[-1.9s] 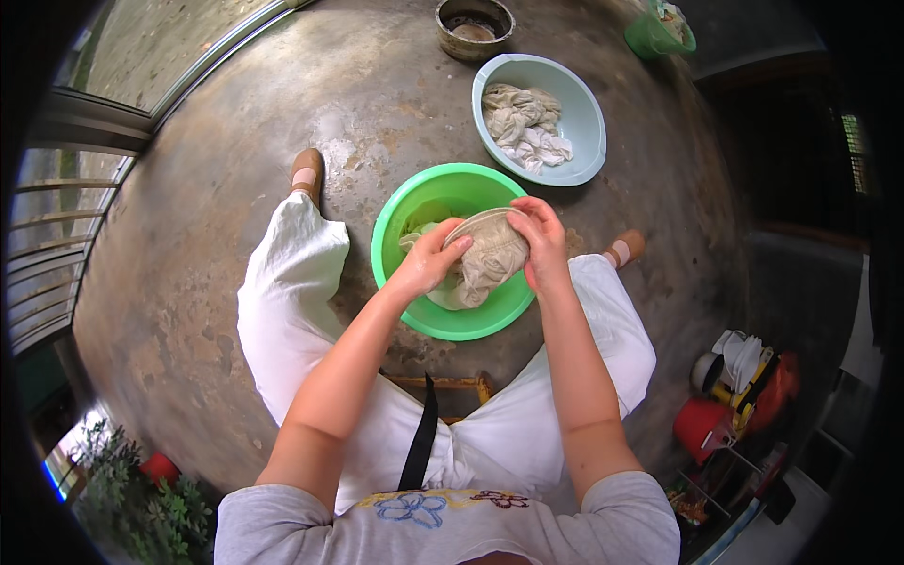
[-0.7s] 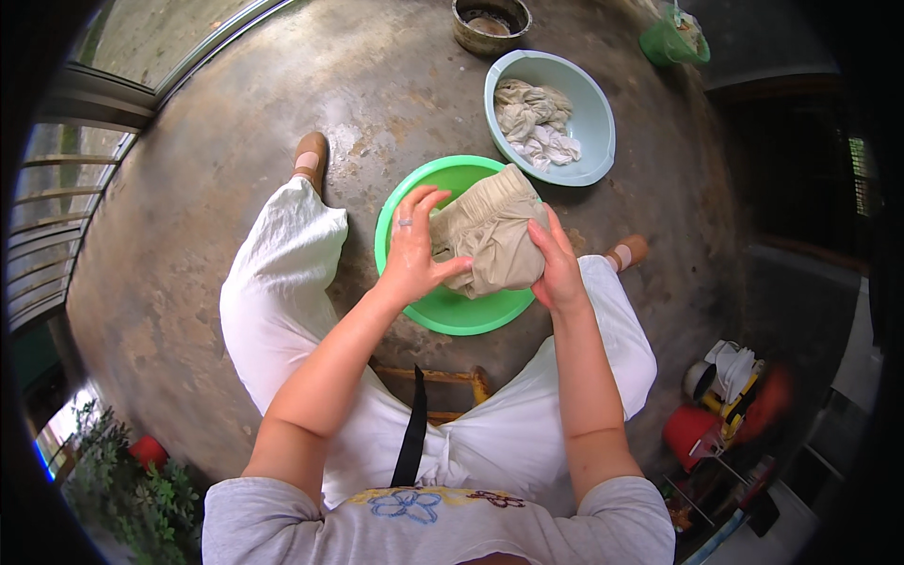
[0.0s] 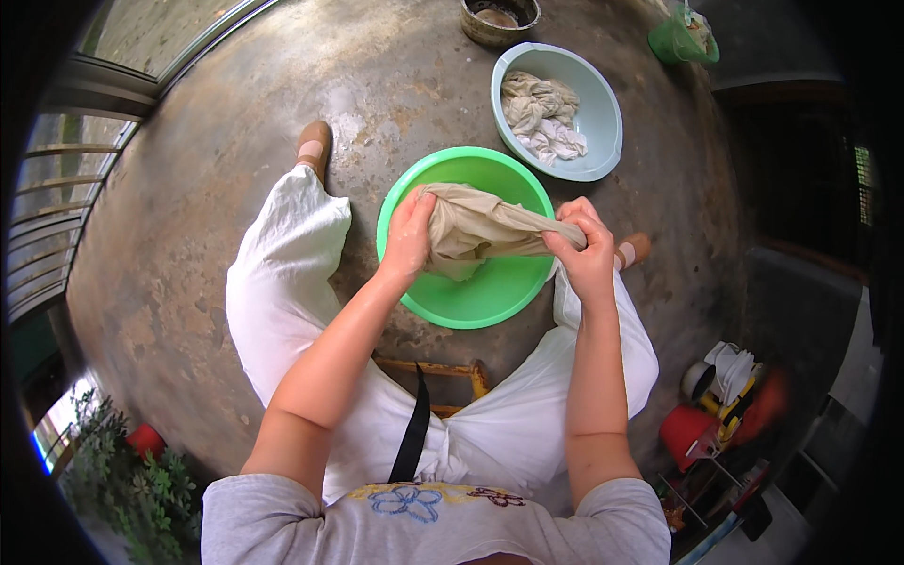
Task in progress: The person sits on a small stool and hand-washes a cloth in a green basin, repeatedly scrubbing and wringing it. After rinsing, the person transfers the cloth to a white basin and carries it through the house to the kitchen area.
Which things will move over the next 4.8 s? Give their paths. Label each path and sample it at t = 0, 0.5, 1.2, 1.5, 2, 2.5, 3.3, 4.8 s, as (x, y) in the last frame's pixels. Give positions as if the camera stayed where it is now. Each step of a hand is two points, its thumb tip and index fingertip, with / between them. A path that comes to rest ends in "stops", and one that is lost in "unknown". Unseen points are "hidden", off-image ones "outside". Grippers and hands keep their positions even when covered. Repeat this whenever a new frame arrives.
beige cloth garment: (477, 229) (474, 249) (480, 238) (506, 234) (474, 230) (476, 244) (506, 238) (478, 234)
left hand: (432, 190)/(447, 191) (487, 216)/(504, 225) (473, 214)/(470, 200) (470, 231)/(465, 213) (451, 207)/(470, 214) (494, 235)/(505, 259) (447, 236)/(440, 227) (451, 229)/(438, 197)
right hand: (543, 240)/(555, 231) (494, 197)/(503, 210) (483, 239)/(486, 230) (539, 232)/(539, 216) (460, 228)/(468, 239) (526, 192)/(521, 207) (555, 232)/(561, 201) (530, 246)/(544, 233)

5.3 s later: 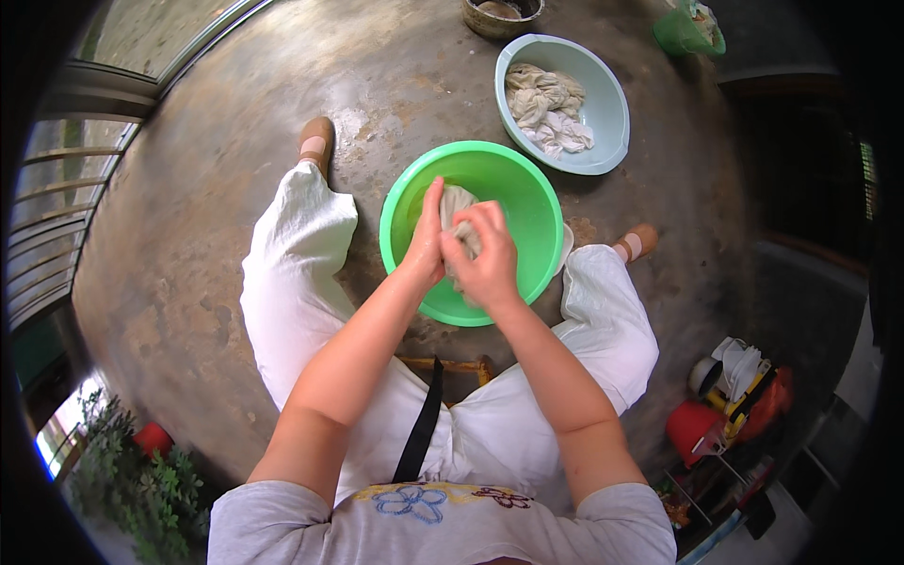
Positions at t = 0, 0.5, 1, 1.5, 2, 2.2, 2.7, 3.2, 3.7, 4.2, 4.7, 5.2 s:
beige cloth garment: (459, 222) (476, 259) (498, 223) (480, 226) (482, 233) (479, 235) (481, 235) (473, 237) (477, 229) (466, 244) (502, 224) (477, 216)
small yellow soap bar: hidden hidden (560, 256) (560, 256) (560, 256) (565, 244) hidden hidden hidden (471, 296) (455, 218) (462, 221)
left hand: (444, 191)/(472, 199) (473, 235)/(490, 244) (477, 236)/(474, 233) (467, 234)/(465, 227) (465, 221)/(471, 219) (456, 230)/(459, 223) (466, 240)/(463, 237) (469, 242)/(481, 227) (440, 214)/(467, 203) (490, 254)/(498, 253) (474, 209)/(471, 202) (460, 214)/(472, 233)
right hand: (461, 235)/(456, 221) (502, 198)/(500, 219) (589, 168)/(590, 163) (535, 251)/(538, 245) (569, 254)/(568, 252) (546, 256)/(553, 246) (534, 251)/(537, 247) (578, 229)/(576, 214) (435, 229)/(461, 202) (490, 187)/(484, 187) (544, 204)/(546, 170) (472, 210)/(477, 221)

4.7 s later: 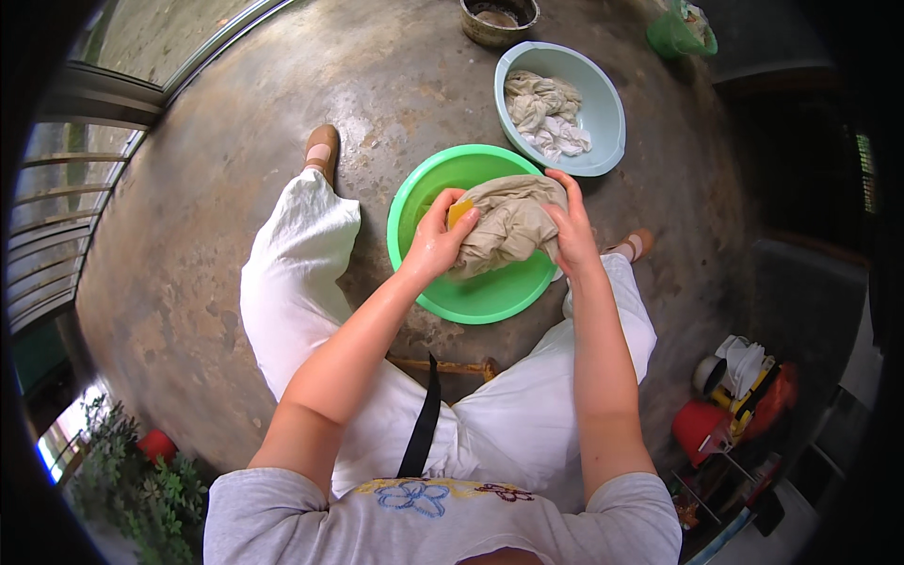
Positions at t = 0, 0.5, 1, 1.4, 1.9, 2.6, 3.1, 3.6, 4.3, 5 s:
beige cloth garment: (504, 223) (480, 217) (481, 240) (492, 245) (470, 210) (493, 217) (473, 243) (475, 244) (493, 215) (501, 210)
small yellow soap bar: (460, 213) (467, 214) (475, 216) hidden hidden hidden hidden (542, 218) hidden hidden
left hand: (477, 210)/(474, 203) (463, 215)/(475, 233) (428, 182)/(498, 202) (456, 189)/(509, 216) (389, 160)/(458, 161) (446, 219)/(470, 227) (459, 221)/(484, 225) (444, 212)/(473, 212) (397, 182)/(429, 180) (427, 216)/(440, 175)
right hand: (543, 203)/(544, 171) (475, 210)/(480, 221) (474, 207)/(468, 188) (489, 191)/(493, 199) (494, 241)/(500, 233) (443, 285)/(453, 278) (502, 194)/(497, 182) (521, 191)/(511, 197) (564, 210)/(523, 204) (598, 189)/(567, 204)

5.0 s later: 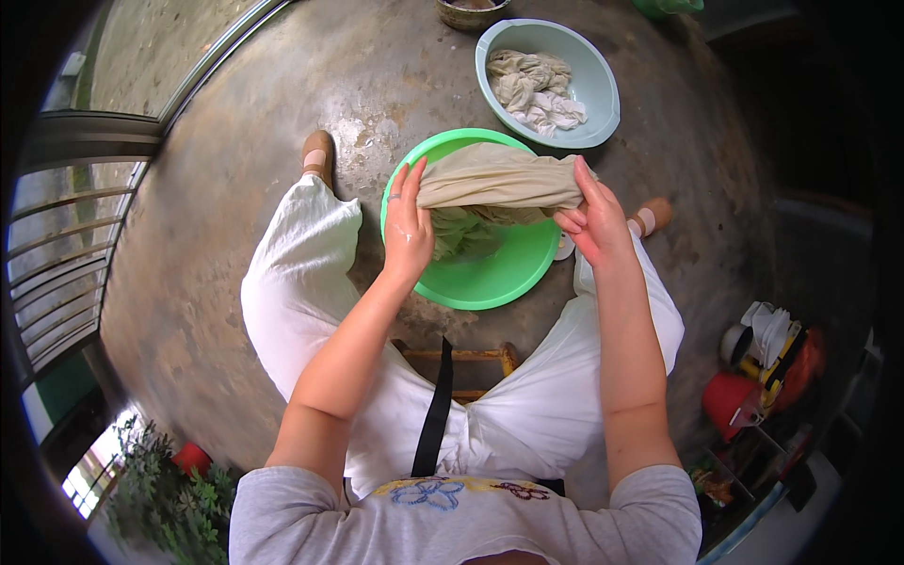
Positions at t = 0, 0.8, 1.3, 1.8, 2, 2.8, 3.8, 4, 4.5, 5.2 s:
beige cloth garment: (487, 191) (458, 230) (447, 209) (442, 238) (457, 226) (482, 202) (476, 224) (472, 221) (465, 212) (469, 242)
left hand: (416, 206)/(423, 164) (434, 207)/(449, 211) (475, 278)/(470, 271) (496, 329)/(502, 315) (495, 326)/(511, 307) (434, 189)/(474, 188) (461, 227)/(495, 234) (446, 223)/(470, 229) (457, 219)/(457, 194) (449, 231)/(464, 204)
right hand: (585, 157)/(556, 176) (462, 193)/(445, 201) (488, 166)/(482, 182) (441, 238)/(450, 255) (481, 202)/(470, 211) (517, 193)/(523, 194) (494, 186)/(480, 196) (506, 187)/(512, 183) (475, 225)/(470, 216) (457, 222)/(444, 198)

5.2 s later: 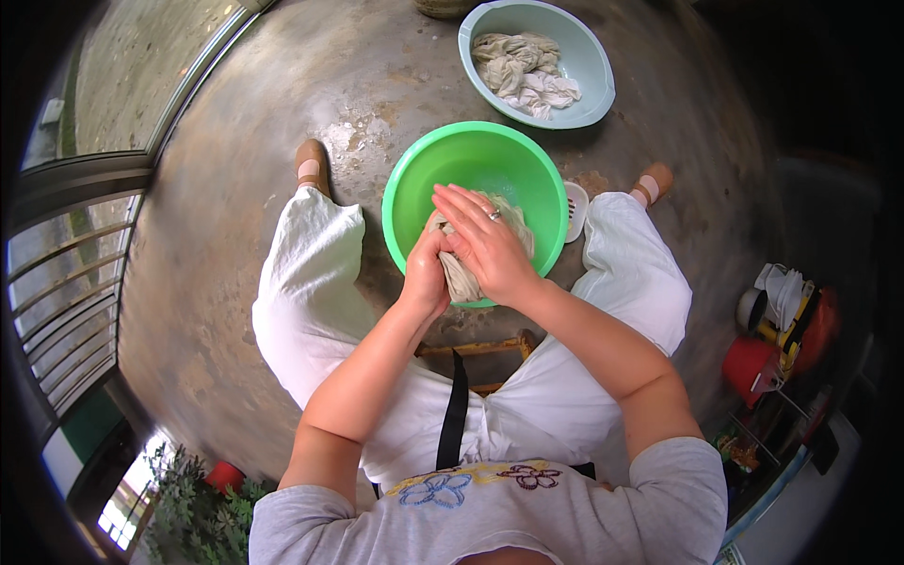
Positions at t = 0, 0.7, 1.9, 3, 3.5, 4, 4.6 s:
beige cloth garment: (473, 243) (512, 243) (488, 209) (447, 222) (483, 190) (497, 212) (434, 223)
left hand: (452, 233)/(464, 203) (503, 249)/(508, 207) (435, 182)/(438, 175) (467, 188)/(487, 189) (470, 193)/(450, 174) (475, 218)/(476, 201) (475, 192)/(492, 196)
right hand: (458, 226)/(443, 202) (537, 212)/(538, 195) (556, 195)/(535, 190) (470, 173)/(482, 195) (536, 167)/(540, 165) (550, 206)/(551, 172) (470, 187)/(479, 208)

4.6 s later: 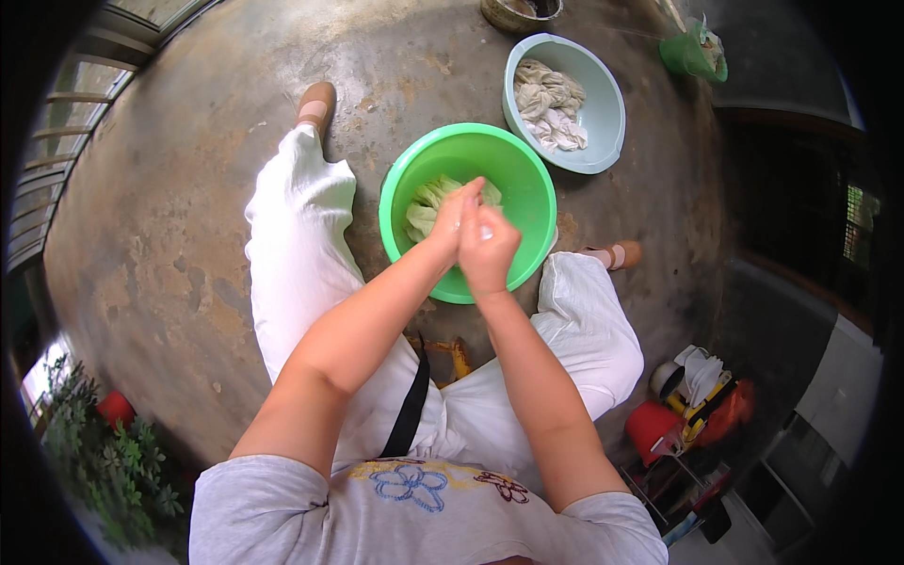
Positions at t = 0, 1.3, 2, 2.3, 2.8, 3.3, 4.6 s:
beige cloth garment: (438, 206) (516, 224) (498, 209) (481, 220) (496, 226) (514, 230) (511, 219)
left hand: (485, 193)/(498, 203) (474, 214)/(474, 191) (473, 188)/(480, 204) (501, 182)/(504, 195) (466, 195)/(464, 170) (484, 181)/(497, 198) (476, 208)/(484, 200)
right hand: (489, 186)/(487, 208) (554, 217)/(569, 181) (487, 188)/(485, 208) (504, 212)/(513, 195) (542, 220)/(541, 178) (495, 185)/(494, 208) (550, 212)/(546, 188)

